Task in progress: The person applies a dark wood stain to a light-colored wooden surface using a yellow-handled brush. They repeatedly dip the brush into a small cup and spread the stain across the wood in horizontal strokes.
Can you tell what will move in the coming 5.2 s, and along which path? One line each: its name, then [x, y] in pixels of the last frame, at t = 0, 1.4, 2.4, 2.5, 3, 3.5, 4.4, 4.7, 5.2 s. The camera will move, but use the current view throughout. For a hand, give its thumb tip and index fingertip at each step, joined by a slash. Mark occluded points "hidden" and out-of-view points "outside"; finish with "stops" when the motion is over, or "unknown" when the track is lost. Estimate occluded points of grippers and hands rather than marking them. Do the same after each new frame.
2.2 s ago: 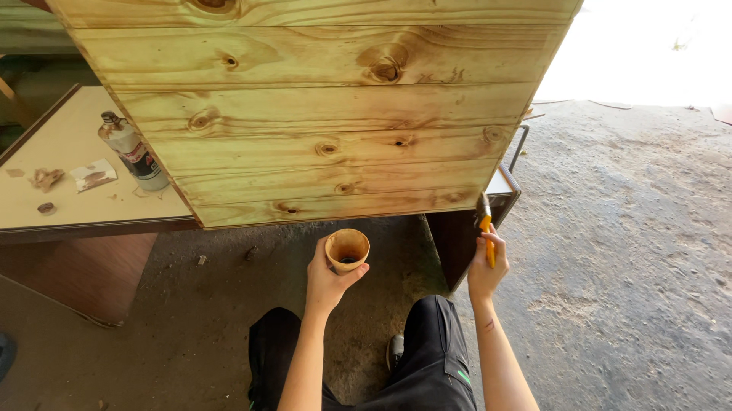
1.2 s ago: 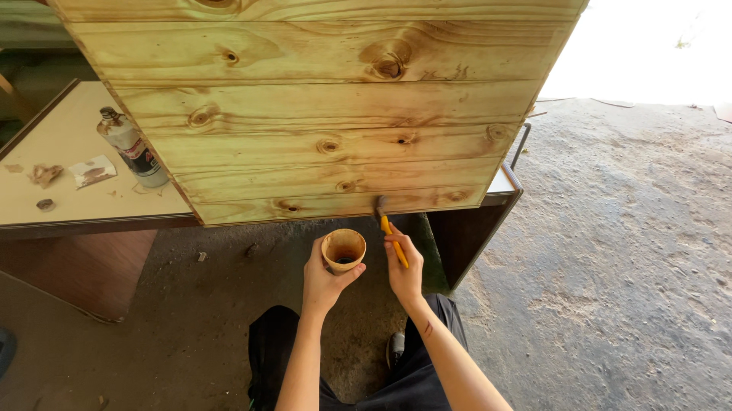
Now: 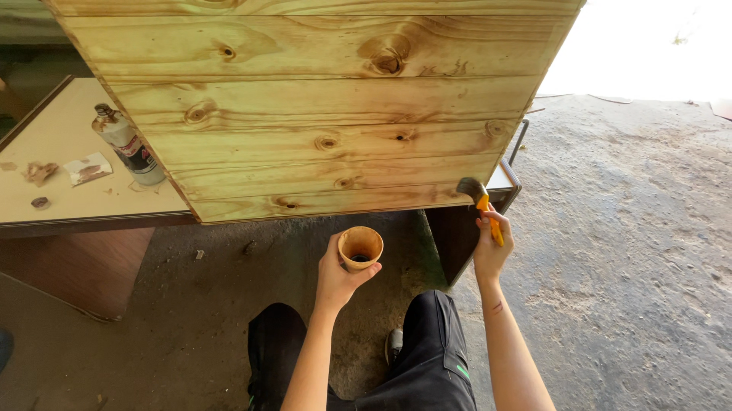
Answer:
small paper cup: [360, 248] [410, 261] [404, 258] [401, 256] [394, 246] [389, 250] [381, 250] stops
yellow-handled paintbrush: [484, 207] [424, 246] [433, 249] [440, 249] [478, 216] [461, 210] [469, 213] [438, 213] [506, 210]
left hand: [381, 268]/[355, 235] [427, 283]/[407, 243] [423, 279]/[399, 242] [420, 278]/[396, 240] [413, 266]/[388, 231] [410, 270]/[384, 237] [401, 271]/[375, 237] stops
right hand: [484, 215]/[485, 211] [420, 241]/[424, 235] [433, 248]/[431, 248] [445, 247]/[439, 244] [494, 220]/[483, 211] [470, 214]/[465, 204] [482, 215]/[475, 208] [446, 216]/[441, 207] [514, 215]/[512, 208]

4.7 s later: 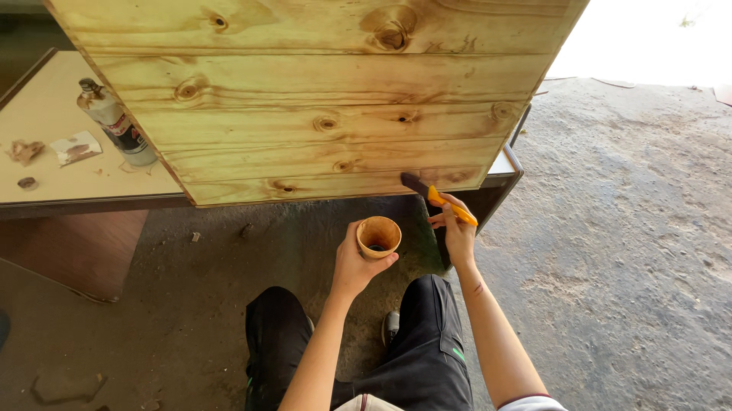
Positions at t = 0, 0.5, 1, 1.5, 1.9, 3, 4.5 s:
small paper cup: [379, 237] [380, 238] [384, 238] [380, 239] [382, 240] [379, 243] [395, 239]
yellow-handled paintbrush: [438, 199] [507, 196] [458, 208] [462, 195] [518, 193] [481, 179] [533, 166]
left hand: [398, 258]/[372, 224] [400, 260]/[375, 225] [403, 260]/[378, 225] [401, 260]/[376, 226] [403, 261]/[378, 226] [399, 264]/[374, 229] [412, 261]/[389, 225]
right hand: [446, 202]/[441, 193] [515, 201]/[513, 194] [467, 211]/[462, 203] [470, 202]/[467, 190] [529, 199]/[526, 189] [491, 187]/[487, 175] [544, 174]/[541, 164]

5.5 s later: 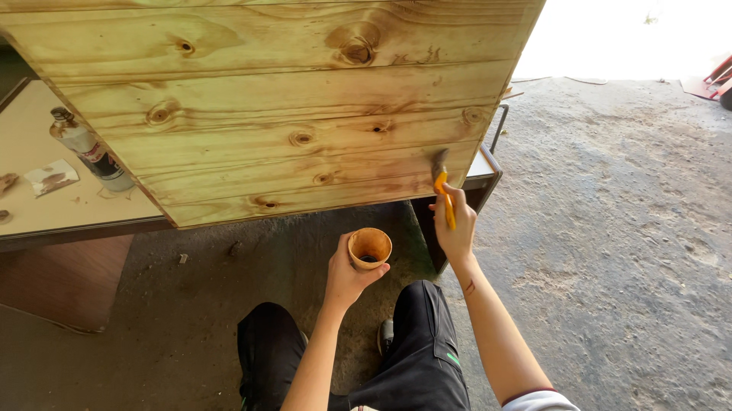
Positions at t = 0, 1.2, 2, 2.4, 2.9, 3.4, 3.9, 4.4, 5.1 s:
yellow-handled paintbrush: [443, 187] [488, 181] [491, 181] [448, 184] [402, 208] [462, 201] [478, 208] [426, 218] [430, 215]
right hand: [442, 197]/[442, 187] [491, 187]/[489, 179] [487, 190]/[488, 179] [444, 194]/[445, 182] [405, 219]/[399, 207] [464, 206]/[463, 196] [478, 216]/[478, 207] [424, 226]/[422, 214] [432, 223]/[428, 212]

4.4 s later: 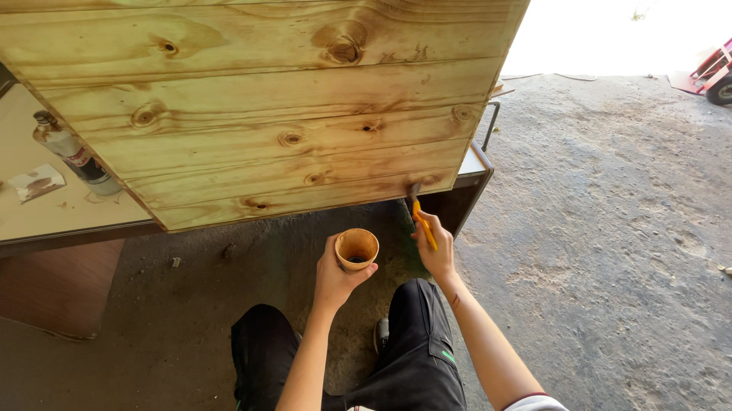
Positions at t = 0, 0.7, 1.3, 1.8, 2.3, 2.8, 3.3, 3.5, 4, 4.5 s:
small paper cup: [357, 249] [358, 248] [371, 246] [376, 253] [378, 256] [378, 254] [365, 250] stops
yellow-handled paintbrush: [420, 216] [424, 213] [471, 208] [408, 238] [390, 244] [396, 242] [434, 225] [431, 212] [453, 207] [472, 209]
left hand: [378, 267]/[351, 235] [380, 265]/[352, 235] [390, 265]/[364, 233] [394, 273]/[372, 237] [396, 274]/[374, 238] [396, 272]/[373, 238] [384, 269]/[358, 236] stops
right hand: [418, 223]/[416, 211] [426, 221]/[422, 210] [477, 208]/[472, 204] [410, 234]/[405, 236] [385, 244]/[390, 253] [395, 235]/[394, 238] [444, 223]/[435, 220] [443, 213]/[434, 208] [461, 210]/[456, 203] [484, 213]/[478, 206]

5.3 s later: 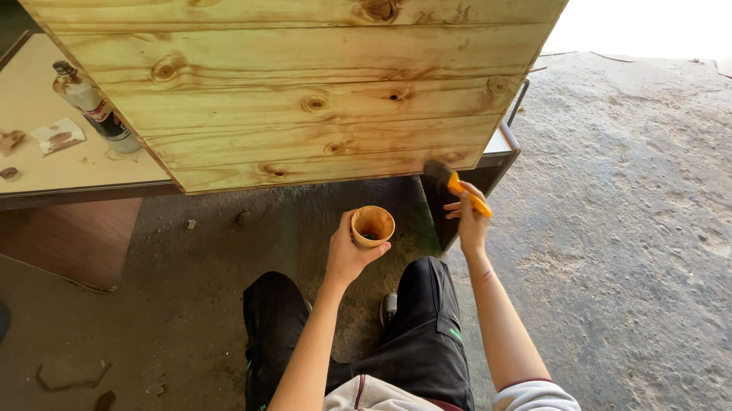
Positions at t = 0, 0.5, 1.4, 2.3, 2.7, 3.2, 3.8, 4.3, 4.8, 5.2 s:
small paper cup: [372, 226] [377, 228] [376, 228] [379, 227] [378, 227] [388, 217] [405, 218] [392, 222] [370, 222] [354, 224]
yellow-handled paintbrush: [457, 186] [503, 188] [465, 183] [476, 183] [469, 176] [513, 182] [462, 191] [499, 189] [493, 199] [435, 198]
left hand: [392, 246]/[366, 212] [396, 248]/[371, 214] [396, 249]/[370, 214] [398, 249]/[373, 213] [397, 248]/[371, 213] [407, 239]/[381, 203] [424, 241]/[399, 203] [410, 245]/[386, 208] [390, 244]/[364, 209] [376, 244]/[348, 210]
right hand: [465, 191]/[461, 182] [512, 191]/[507, 185] [474, 187]/[469, 179] [489, 185]/[482, 179] [478, 179]/[474, 171] [525, 184]/[519, 178] [471, 194]/[464, 185] [507, 194]/[503, 185] [503, 206]/[496, 198] [437, 206]/[433, 194]

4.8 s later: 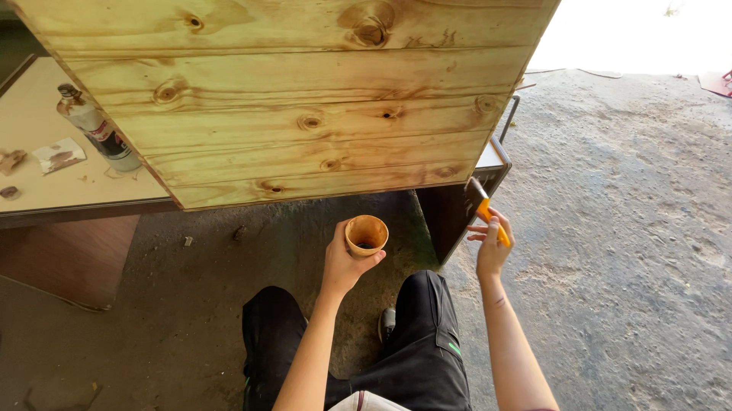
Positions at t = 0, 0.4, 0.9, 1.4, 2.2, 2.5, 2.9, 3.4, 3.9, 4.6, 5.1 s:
small paper cup: [366, 235] [351, 237] [340, 237] [311, 240] [302, 249] [300, 255] [283, 254] [273, 254] [246, 258] [242, 257] [248, 254]
yellow-handled paintbrush: [486, 211] [429, 211] [387, 215] [350, 219] [320, 228] [303, 238] [305, 230] [297, 231] [294, 231] [301, 236] [313, 232]
left hand: [386, 256]/[360, 222] [372, 256]/[345, 223] [361, 254]/[333, 224] [334, 254]/[303, 227] [328, 264]/[296, 234] [322, 269]/[294, 240] [309, 264]/[278, 239] [295, 262]/[263, 242] [270, 266]/[232, 248] [267, 264]/[231, 248] [272, 262]/[235, 244]
right hand: [496, 218]/[490, 210] [431, 218]/[428, 207] [388, 224]/[382, 211] [352, 229]/[343, 219] [312, 221]/[318, 239] [295, 234]/[305, 245] [307, 219]/[302, 227] [299, 224]/[296, 229] [303, 237]/[299, 231] [296, 243]/[304, 242] [307, 236]/[313, 237]

